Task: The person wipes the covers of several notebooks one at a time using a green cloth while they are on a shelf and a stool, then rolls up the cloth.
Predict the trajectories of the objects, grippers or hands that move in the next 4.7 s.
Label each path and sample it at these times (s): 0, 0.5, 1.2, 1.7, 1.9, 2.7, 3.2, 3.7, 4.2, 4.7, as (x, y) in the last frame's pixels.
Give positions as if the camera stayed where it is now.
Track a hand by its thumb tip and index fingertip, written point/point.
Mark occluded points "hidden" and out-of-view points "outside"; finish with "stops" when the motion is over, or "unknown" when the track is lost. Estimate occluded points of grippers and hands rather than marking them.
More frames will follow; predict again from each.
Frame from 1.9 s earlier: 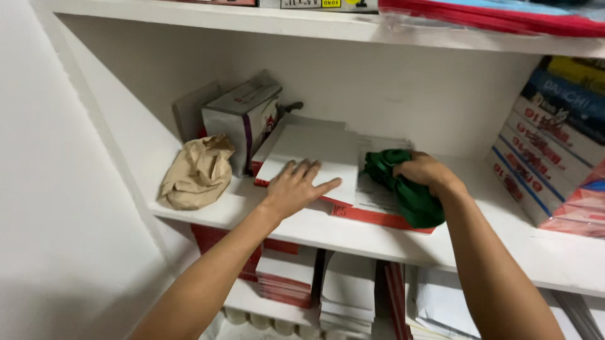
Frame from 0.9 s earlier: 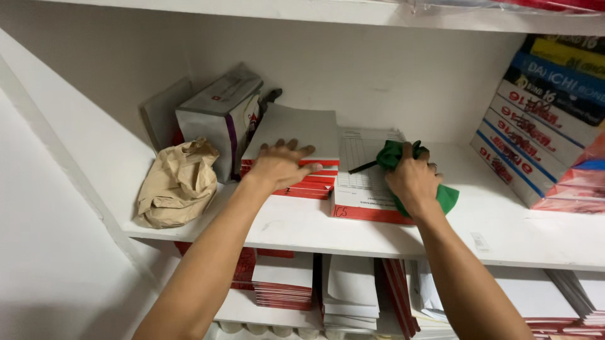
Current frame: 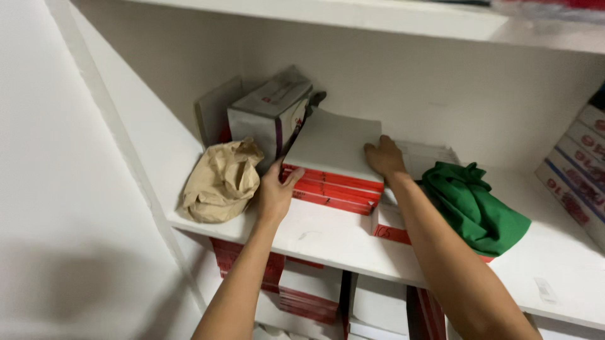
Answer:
green cloth: (471, 208) (471, 208) (471, 208) (444, 207) (458, 214) outside outside outside outside outside
white notebook with red spine: (336, 146) (335, 145) (329, 143) (326, 136) stops
left hand: (309, 172)/(295, 159) (310, 173)/(293, 155) (307, 173)/(290, 161) (277, 320)/(274, 307) outside outside outside outside outside outside
right hand: (365, 147)/(381, 139) (364, 146)/(382, 143) (385, 141)/(401, 137) (449, 223)/(456, 187) (474, 232)/(490, 195) outside outside outside outside outside

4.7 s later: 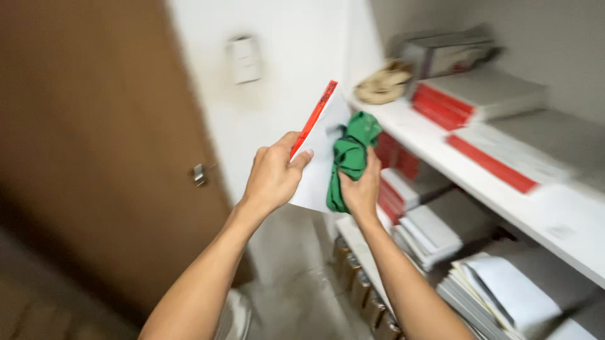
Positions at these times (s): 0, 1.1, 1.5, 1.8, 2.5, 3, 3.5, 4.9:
green cloth: (351, 159) (568, 224) (545, 217) outside outside (535, 176) (574, 195) (578, 213)
white notebook with red spine and brown back: (321, 149) (604, 266) (600, 272) (577, 259) (589, 213) (534, 177) (510, 191) (509, 198)
left hand: (308, 163)/(310, 147) (520, 223)/(528, 210) (507, 201)/(511, 217) (470, 216)/(513, 187) (553, 203)/(560, 191) (510, 141)/(496, 137) (469, 146)/(467, 154) (481, 174)/(467, 160)
right hand: (341, 176)/(369, 150) (546, 251)/(576, 207) (523, 237)/(554, 202) (588, 249)/outside outside (535, 211)/(553, 175) (569, 204)/(596, 188) (555, 224)/(590, 208)

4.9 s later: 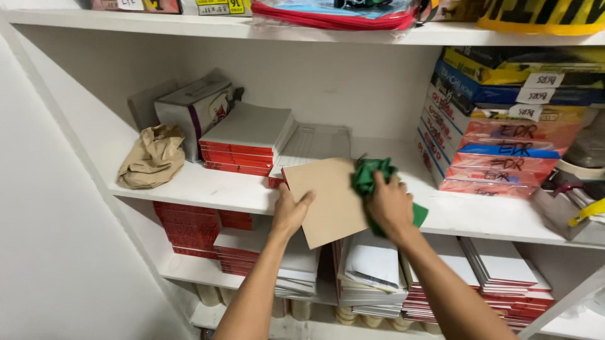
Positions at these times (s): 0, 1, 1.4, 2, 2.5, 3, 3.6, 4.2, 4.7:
green cloth: (380, 191) (294, 157) (322, 141) stops
white notebook with red spine and brown back: (331, 199) (236, 138) (235, 129) (247, 128) (239, 127) (239, 128) (240, 124) (239, 121) (241, 126)
thin dark object: (237, 94) (237, 94) (237, 94) (239, 94) (232, 93) (230, 92) (234, 94) (226, 84) (225, 85)
left hand: (316, 198)/(292, 190) (239, 152)/(248, 149) (245, 147)/(254, 144) (254, 158)/(259, 142) (244, 149)/(249, 138) (244, 153)/(248, 136) (244, 155)/(250, 135) (242, 151)/(249, 136) (251, 156)/(255, 137)
right hand: (371, 203)/(377, 182) (289, 143)/(298, 124) (318, 143)/(329, 122) (242, 99)/(243, 96) (231, 109)/(224, 101) (230, 107)/(222, 99) (237, 101)/(230, 97) (232, 97)/(234, 100) (227, 110)/(229, 105)

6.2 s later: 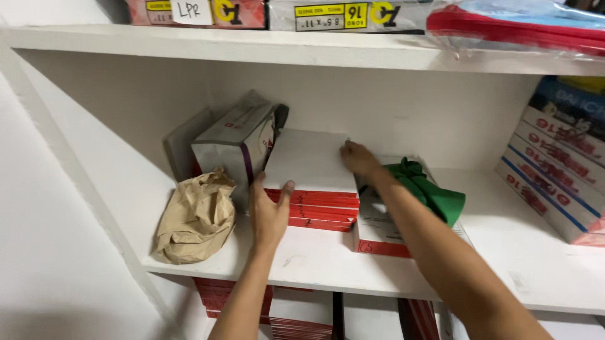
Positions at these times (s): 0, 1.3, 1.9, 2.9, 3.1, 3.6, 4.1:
stack of red-spined notebooks: (314, 210) (309, 210) (300, 211) stops
left hand: (293, 189)/(264, 179) (275, 186)/(264, 176) (286, 191)/(265, 176) (286, 206)/(267, 181) (284, 206)/(264, 181) (275, 190)/(263, 174) (275, 195)/(255, 178)
right hand: (338, 149)/(346, 144) (346, 161)/(346, 166) (344, 175)/(350, 180) (349, 179)/(343, 188) (342, 190)/(348, 189) (330, 195)/(342, 184) (374, 224)/(379, 199)

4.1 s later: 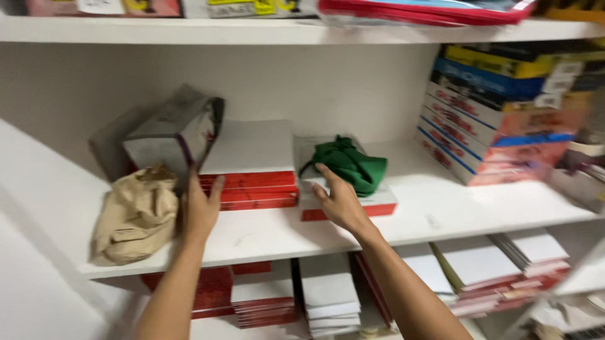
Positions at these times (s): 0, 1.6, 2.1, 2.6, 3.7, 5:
green cloth: (350, 164) hidden hidden hidden outside outside
white plastic-wrapped packet: hidden outside outside outside outside (550, 327)
right hand: (316, 193)/(318, 172) outside outside outside outside outside

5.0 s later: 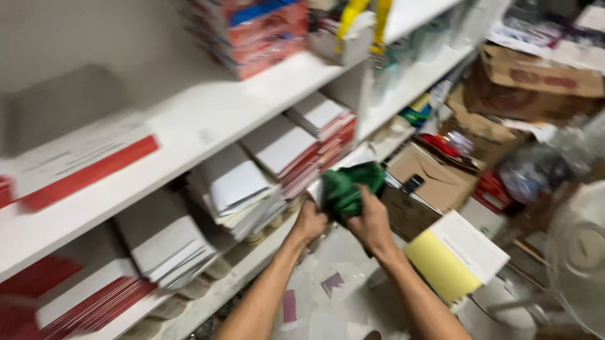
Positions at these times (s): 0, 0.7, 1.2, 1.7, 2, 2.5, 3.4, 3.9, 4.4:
green cloth: (350, 192) (314, 155) (363, 141) (467, 249) (496, 302) (517, 315) (494, 309) (491, 303) (511, 276)
white plastic-wrapped packet: (340, 172) (326, 79) (302, 72) (310, 76) stops
red-spined notebook with yellow pages: (457, 256) (457, 256) (457, 256) (457, 256) (475, 246) (493, 236) (481, 240) (480, 232) (518, 227)
left hand: (341, 213)/(335, 197) (306, 105)/(294, 111) (287, 68)/(264, 76) (402, 172)/(396, 174) (450, 232)/(433, 228) (447, 203)/(442, 220) (466, 270)/(485, 262) (468, 255)/(482, 256) (493, 239)/(498, 234)
right hand: (350, 214)/(358, 193) (319, 115)/(315, 114) (357, 128)/(358, 119) (464, 237)/(470, 237) (493, 285)/(499, 292) (528, 304)/(517, 305) (504, 296)/(501, 305) (501, 291)/(494, 296) (508, 268)/(518, 272)

